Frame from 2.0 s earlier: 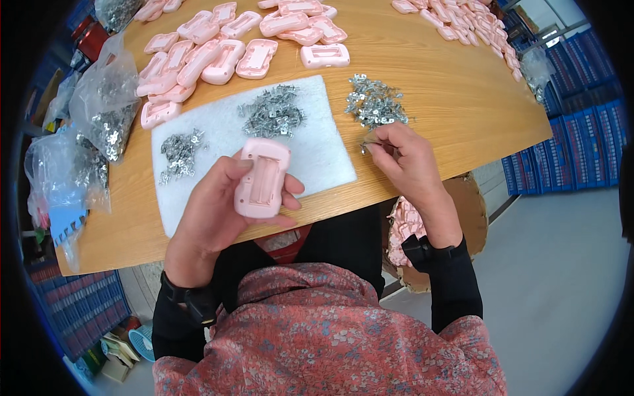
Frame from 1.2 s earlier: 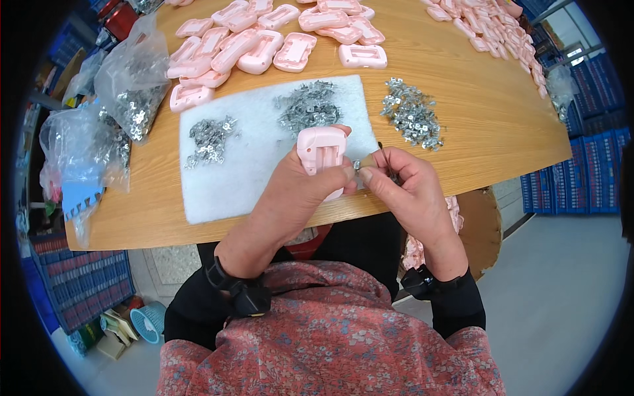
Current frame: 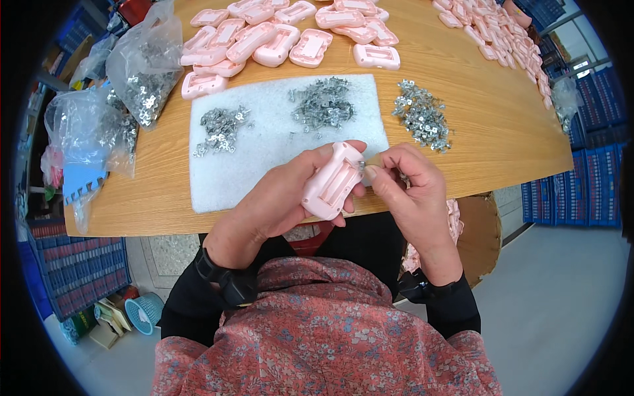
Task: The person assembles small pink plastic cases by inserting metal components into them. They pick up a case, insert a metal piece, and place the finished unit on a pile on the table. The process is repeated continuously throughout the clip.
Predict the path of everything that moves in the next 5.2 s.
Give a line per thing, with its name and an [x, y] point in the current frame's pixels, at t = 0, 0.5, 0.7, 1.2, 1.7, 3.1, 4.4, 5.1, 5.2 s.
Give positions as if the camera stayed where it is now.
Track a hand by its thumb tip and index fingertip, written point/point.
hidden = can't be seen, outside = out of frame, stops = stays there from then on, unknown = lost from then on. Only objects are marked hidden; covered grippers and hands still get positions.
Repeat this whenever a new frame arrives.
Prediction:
pink plastic case: [333, 180] [340, 181] [341, 180] [340, 182] [342, 182] [348, 185] [354, 191] [318, 176] [318, 178]
thin metal hand tool: [400, 177] [354, 171] [394, 174] [384, 168] [378, 167] [371, 171] [398, 151] [391, 162] [385, 161]
left hand: [330, 147]/[361, 152] [333, 149]/[356, 153] [331, 148]/[358, 153] [334, 148]/[360, 155] [336, 151]/[358, 149] [349, 158]/[364, 151] [340, 168]/[354, 150] [328, 154]/[356, 154] [326, 158]/[355, 159]
right hand: [370, 173]/[374, 170] [361, 174]/[364, 161] [369, 169]/[376, 149] [362, 164]/[363, 156] [367, 172]/[375, 163] [369, 172]/[377, 168] [372, 166]/[373, 163] [360, 170]/[363, 148] [353, 169]/[356, 148]

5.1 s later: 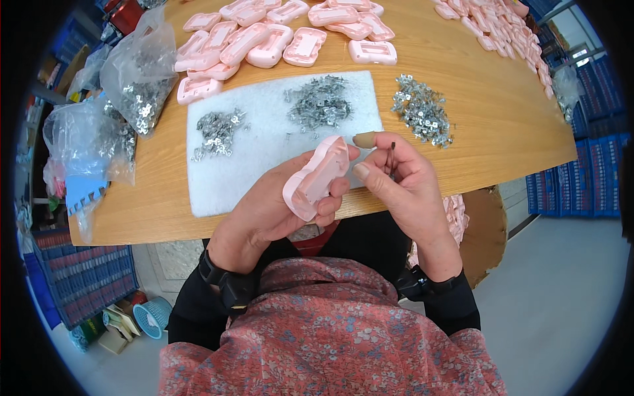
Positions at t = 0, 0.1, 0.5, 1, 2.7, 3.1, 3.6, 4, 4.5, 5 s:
pink plastic case: [316, 177] [316, 180] [314, 178] [324, 162] [265, 153] [271, 147] [280, 161] [283, 160] [285, 164] [288, 169]
thin metal hand tool: [390, 160] [384, 159] [390, 159] [352, 199] [340, 126] [335, 136] [339, 156] [343, 155] [344, 134] [321, 143]
small metal battery contact: hidden hidden hidden hidden [297, 148] [303, 155] [307, 163] [310, 158] [311, 141] [292, 145]
left hand: [325, 155]/[355, 153] [323, 159]/[354, 158] [320, 159]/[350, 154] [328, 149]/[341, 133] [281, 150]/[283, 114] [293, 154]/[287, 117] [296, 161]/[301, 125] [297, 156]/[305, 126] [259, 126]/[308, 126] [268, 129]/[312, 137]
right hand: [359, 170]/[361, 147] [352, 169]/[354, 147] [357, 165]/[361, 152] [333, 208]/[342, 177] [311, 148]/[311, 144] [311, 156]/[314, 156] [315, 168]/[317, 154] [322, 163]/[323, 156] [319, 146]/[321, 139] [308, 148]/[307, 138]

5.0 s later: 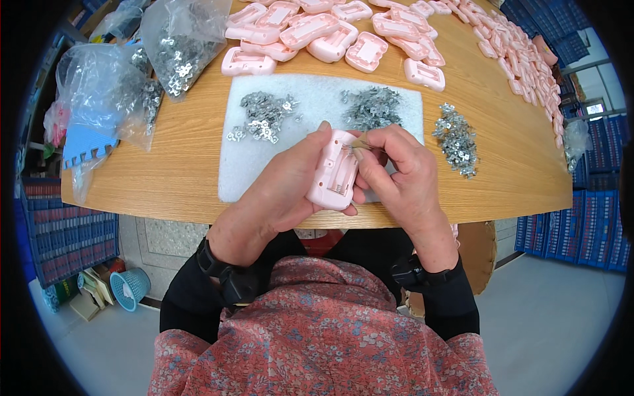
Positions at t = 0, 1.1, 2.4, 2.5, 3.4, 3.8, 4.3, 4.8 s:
pink plastic case: [335, 170] [336, 170] [353, 185] [340, 175] [329, 179] [333, 182] [310, 186] [270, 190]
thin metal hand tool: [377, 152] [373, 151] [413, 153] [416, 155] [397, 160] [416, 152] [369, 120] [299, 98]
left hand: [324, 125]/[364, 144] [326, 124]/[366, 143] [348, 159]/[364, 143] [343, 149]/[367, 143] [337, 149]/[371, 163] [340, 154]/[375, 168] [309, 168]/[331, 146] [275, 175]/[297, 150]
right hand: [364, 155]/[365, 145] [362, 155]/[368, 147] [378, 161]/[378, 155] [383, 158]/[382, 146] [362, 172]/[365, 155] [377, 163]/[376, 152] [347, 134]/[351, 123] [305, 105]/[311, 97]

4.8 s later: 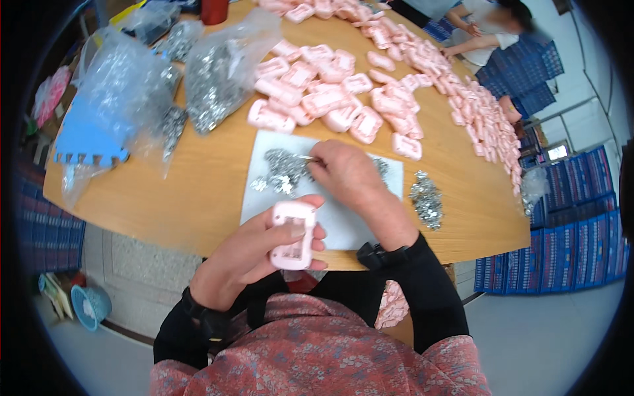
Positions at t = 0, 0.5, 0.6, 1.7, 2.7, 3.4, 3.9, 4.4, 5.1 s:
pink plastic case: [292, 236] [295, 191] [296, 189] [307, 181] [310, 184] [330, 176] [338, 169] [376, 191] [349, 212]
thin metal hand tool: [309, 158] [351, 172] [353, 170] hidden hidden [380, 190] [429, 158] [412, 196] [419, 216]
small metal battery contact: hidden [322, 181] [326, 183] [338, 186] [341, 189] hidden hidden hidden [375, 219]
left hand: [302, 224]/[314, 204] [319, 184]/[306, 155] [323, 184]/[310, 154] [336, 181]/[323, 151] [338, 187]/[327, 156] [357, 166]/[349, 143] [359, 184]/[348, 144] [369, 183]/[408, 143] [377, 217]/[370, 186]
right hand: [315, 165]/[318, 159] [331, 184]/[332, 186] [333, 184]/[337, 187] [524, 82]/[548, 75] [502, 104]/[507, 90] [380, 198]/[357, 186] [411, 168]/[405, 139] [401, 218]/[385, 186] [394, 221]/[398, 211]

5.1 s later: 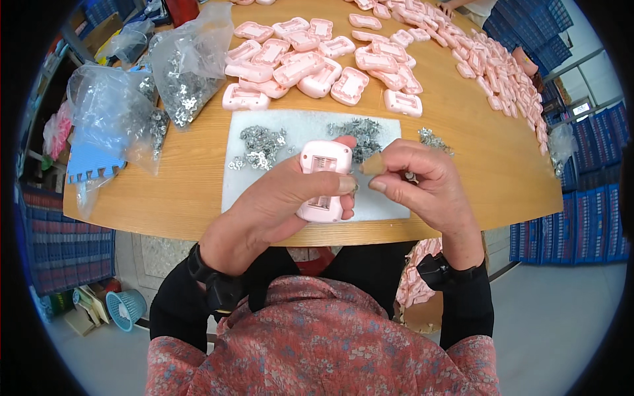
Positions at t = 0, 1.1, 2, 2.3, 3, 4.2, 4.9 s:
pink plastic case: [324, 180] [330, 210] [336, 210] [336, 213] [359, 227] [351, 201] [353, 199]
thin metal hand tool: [406, 176] [374, 193] [383, 203] [386, 192] [402, 186] [396, 176] [384, 201]
small metal battery contact: [356, 185] [353, 192] [340, 190] [340, 192] hidden hidden hidden
left hand: [349, 183]/[352, 149] [313, 168]/[351, 171] [320, 166]/[356, 175] [323, 167]/[357, 169] [354, 210]/[366, 180] [341, 176]/[351, 165] [337, 187]/[342, 164]
right hand: [376, 186]/[379, 174] [361, 196]/[364, 192] [370, 200]/[364, 181] [368, 196]/[367, 179] [372, 201]/[370, 190] [366, 186]/[365, 175] [358, 201]/[361, 183]

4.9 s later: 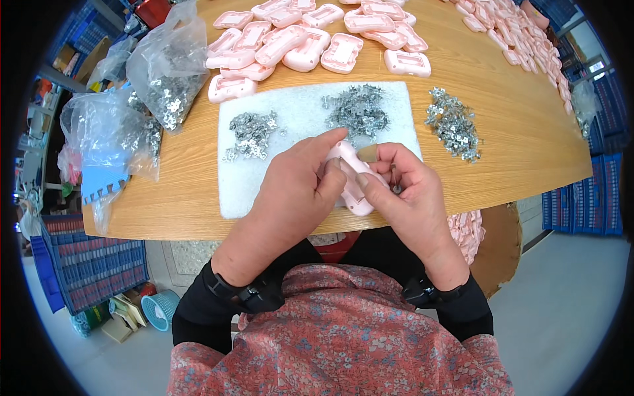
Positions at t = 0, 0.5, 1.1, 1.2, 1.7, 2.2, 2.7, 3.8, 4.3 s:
pink plastic case: [357, 178] [309, 181] [318, 193] [319, 198] [320, 178] [336, 156] [351, 142] [344, 141] [364, 144]
thin metal hand tool: [392, 177] [396, 186] [387, 152] [384, 143] [392, 146] [412, 146] [419, 142] hidden hidden
left hand: [336, 166]/[341, 139] [326, 160]/[345, 144] [333, 172]/[351, 154] [336, 177]/[352, 154] [337, 149]/[357, 126] [329, 141]/[369, 146] [341, 140]/[351, 128] [358, 168]/[352, 128] [368, 166]/[359, 129]
right hand: [362, 180]/[364, 159] [364, 180]/[364, 167] [345, 171]/[357, 170] [345, 169]/[358, 170] [358, 165]/[353, 163] [368, 153]/[363, 146] [379, 152]/[376, 144] [365, 182]/[365, 164] [409, 171]/[412, 156]

